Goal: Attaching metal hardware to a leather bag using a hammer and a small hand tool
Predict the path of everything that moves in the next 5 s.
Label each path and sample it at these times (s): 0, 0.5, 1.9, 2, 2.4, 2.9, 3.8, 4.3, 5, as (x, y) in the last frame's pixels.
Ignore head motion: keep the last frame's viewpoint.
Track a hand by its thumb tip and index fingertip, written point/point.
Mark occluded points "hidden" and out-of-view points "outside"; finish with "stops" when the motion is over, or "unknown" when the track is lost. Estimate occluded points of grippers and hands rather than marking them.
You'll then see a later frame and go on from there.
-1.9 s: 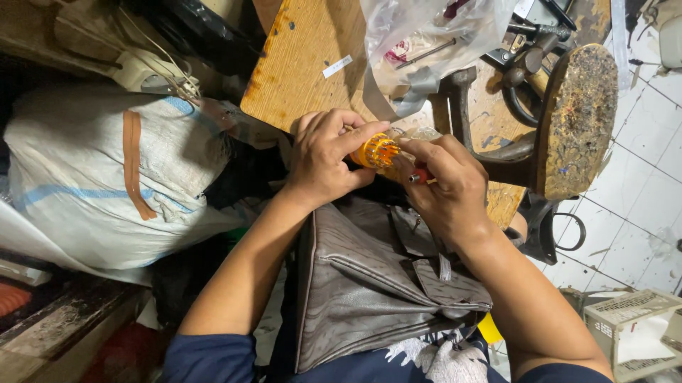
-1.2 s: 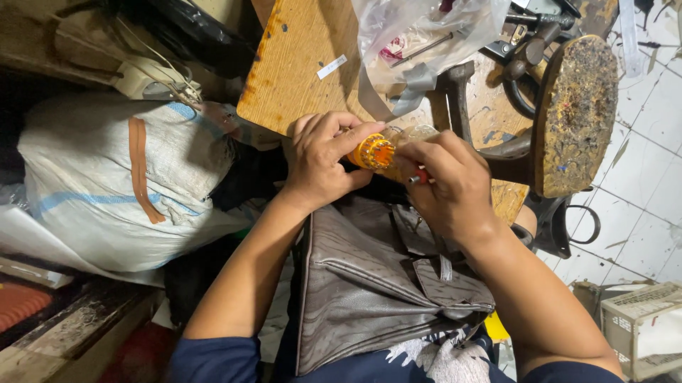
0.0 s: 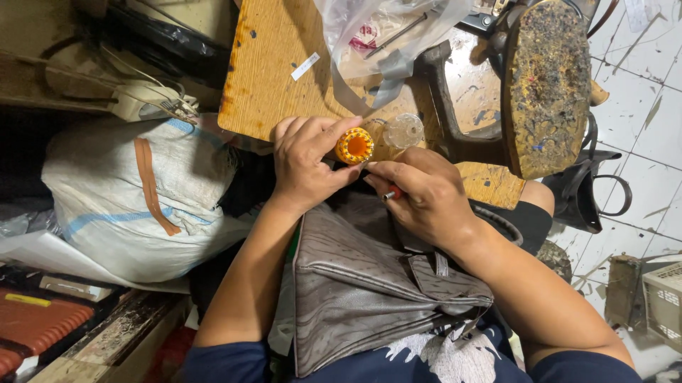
small red screwdriver: (393, 194) (391, 196) (427, 161) (428, 156) (399, 173) (359, 179) (417, 186) (409, 186) (411, 179)
right hand: (374, 176)/(372, 172) (370, 179)/(368, 175) (389, 151)/(390, 145) (384, 150)/(386, 140) (371, 150)/(361, 143) (354, 147)/(343, 142) (393, 165)/(385, 159) (387, 170)/(381, 161) (389, 168)/(386, 148)

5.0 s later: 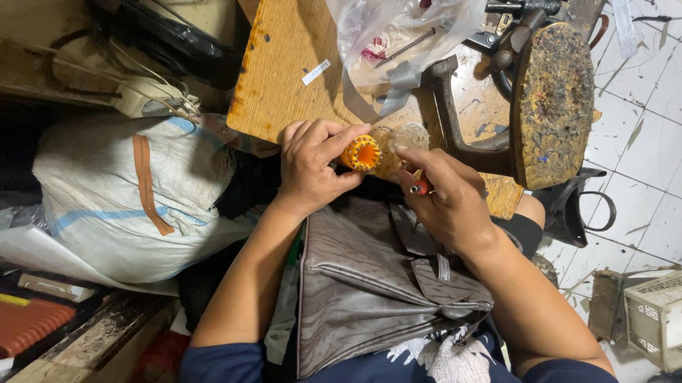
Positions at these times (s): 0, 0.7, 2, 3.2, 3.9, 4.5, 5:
orange screwdriver bit holder: (361, 153) (361, 153) (360, 154) (362, 150) (339, 130) hidden hidden
small red screwdriver: (419, 184) (408, 189) (395, 191) (486, 235) (536, 221) (523, 225) (520, 221)
thin metal screwdriver bit: hidden hidden (377, 160) (442, 211) (489, 210) (477, 217) (474, 213)
left hand: (364, 167)/(367, 127) (365, 168)/(366, 128) (367, 168)/(367, 127) (370, 166)/(366, 124) (358, 145)/(338, 105) outside unknown
right hand: (397, 173)/(396, 153) (383, 170)/(379, 164) (391, 173)/(375, 169) (454, 216)/(454, 211) (503, 216)/(508, 208) (491, 221)/(494, 216) (488, 215)/(490, 213)

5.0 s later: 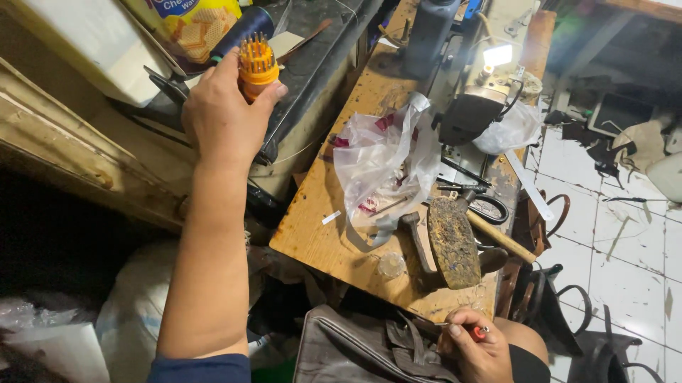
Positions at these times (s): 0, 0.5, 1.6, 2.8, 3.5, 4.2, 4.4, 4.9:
orange screwdriver bit holder: (257, 66) (283, 47) (294, 18) stops
small red screwdriver: (478, 333) (473, 335) (475, 330) (473, 329) (447, 317) (274, 82) (273, 87) (272, 81)
black leather piece: (168, 87) (168, 87) (168, 87) (227, 94) (236, 99) stops
left hand: (282, 90)/(242, 61) (303, 65)/(265, 49) (171, 110)/(112, 73) (207, 109)/(195, 50) (321, 291)/(341, 291) (301, 301)/(327, 299) (305, 298)/(330, 297) (302, 295)/(329, 292)
right hand: (453, 327)/(454, 324) (445, 329)/(447, 327) (449, 325)/(450, 320) (445, 321)/(443, 318) (407, 297)/(406, 299) (265, 105)/(265, 105) (264, 110)/(258, 107) (261, 111)/(264, 111)

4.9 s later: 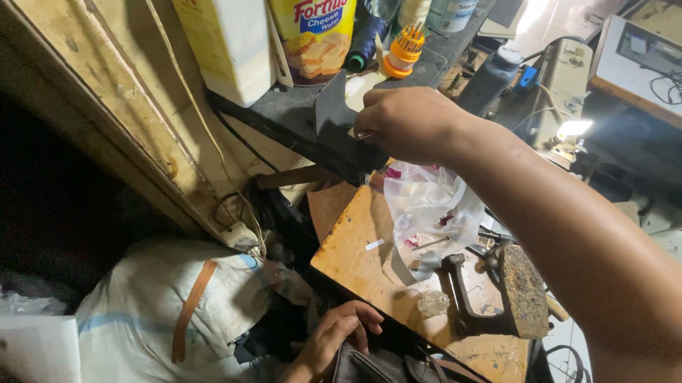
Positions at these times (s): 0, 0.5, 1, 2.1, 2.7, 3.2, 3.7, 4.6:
small red screwdriver: (393, 109) (402, 104) (444, 325) (447, 350) (442, 351) (449, 351) hidden hidden
translucent plastic bag: (432, 213) (432, 213) (432, 213) (432, 213) (432, 213) (432, 213) (432, 213) (435, 173)
left hand: (357, 320)/(379, 321) (354, 320)/(371, 317) (402, 339)/(402, 319) (399, 324)/(400, 321) (408, 329)/(406, 325) (433, 338)/(431, 330) (460, 310)/(456, 308) (460, 195)/(451, 194)
right hand: (366, 134)/(364, 134) (381, 136)/(383, 126) (418, 338)/(418, 327) (438, 355)/(434, 334) (433, 356)/(429, 335) (442, 354)/(432, 330) (471, 356)/(456, 343) (543, 356)/(531, 348)

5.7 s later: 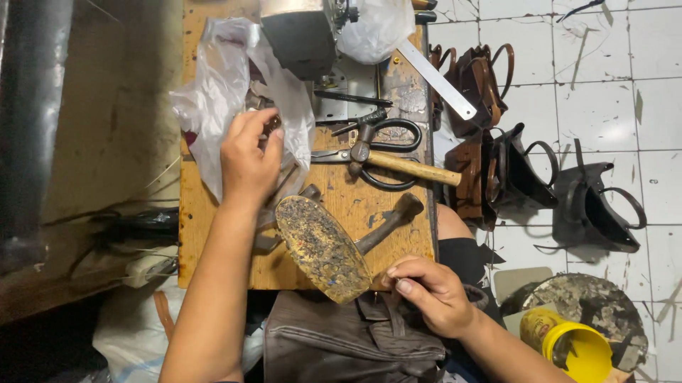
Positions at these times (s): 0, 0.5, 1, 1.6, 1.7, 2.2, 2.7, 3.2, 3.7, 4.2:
clear plastic cap: (308, 256) (308, 256) (308, 256) (308, 256) (308, 256) (308, 256) (308, 256) (284, 249) outside hidden
wooden-handled hammer: (401, 165) (390, 162) (384, 161) (389, 156) (397, 166) stops
translucent plastic bag: (240, 112) (239, 113) (228, 98) (240, 150) stops
small metal clasp: (273, 123) (271, 138) (269, 151) (262, 224) (262, 244) (264, 280) (290, 297) (279, 294) (266, 301) (248, 278)
left hand: (275, 131)/(274, 110) (323, 169)/(321, 150) (273, 155)/(275, 143) (253, 226)/(258, 198) (257, 250)/(265, 219) (260, 289)/(266, 260) (291, 307)/(296, 283) (284, 302)/(287, 283) (269, 307)/(273, 290) (245, 284)/(256, 264)
right hand: (404, 283)/(391, 275) (419, 156)/(418, 154) (387, 174)/(397, 157) (423, 169)/(409, 144) (421, 218)/(409, 188) (338, 326)/(325, 306) (325, 305)/(318, 272) (283, 269)/(275, 243) outside unknown

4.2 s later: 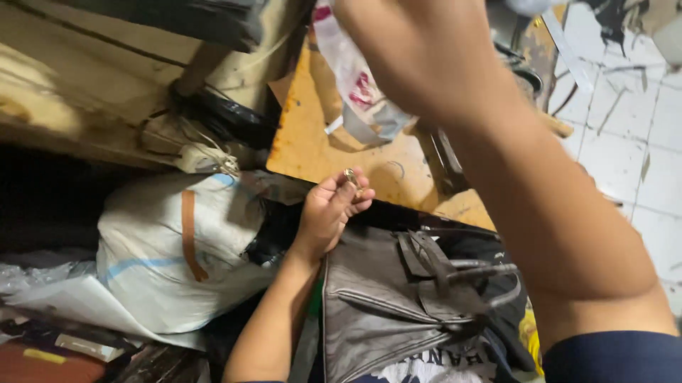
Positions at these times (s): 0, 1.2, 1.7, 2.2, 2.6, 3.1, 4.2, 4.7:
small metal clasp: (351, 180) (372, 158) (372, 156) (371, 157) (375, 156) (376, 158) stops
left hand: (352, 182)/(358, 170) (369, 163)/(368, 154) (370, 159)/(370, 146) (368, 161)/(369, 148) (372, 161)/(374, 148) (372, 164)/(374, 156) (372, 166)/(374, 161) (375, 161)/(385, 146)

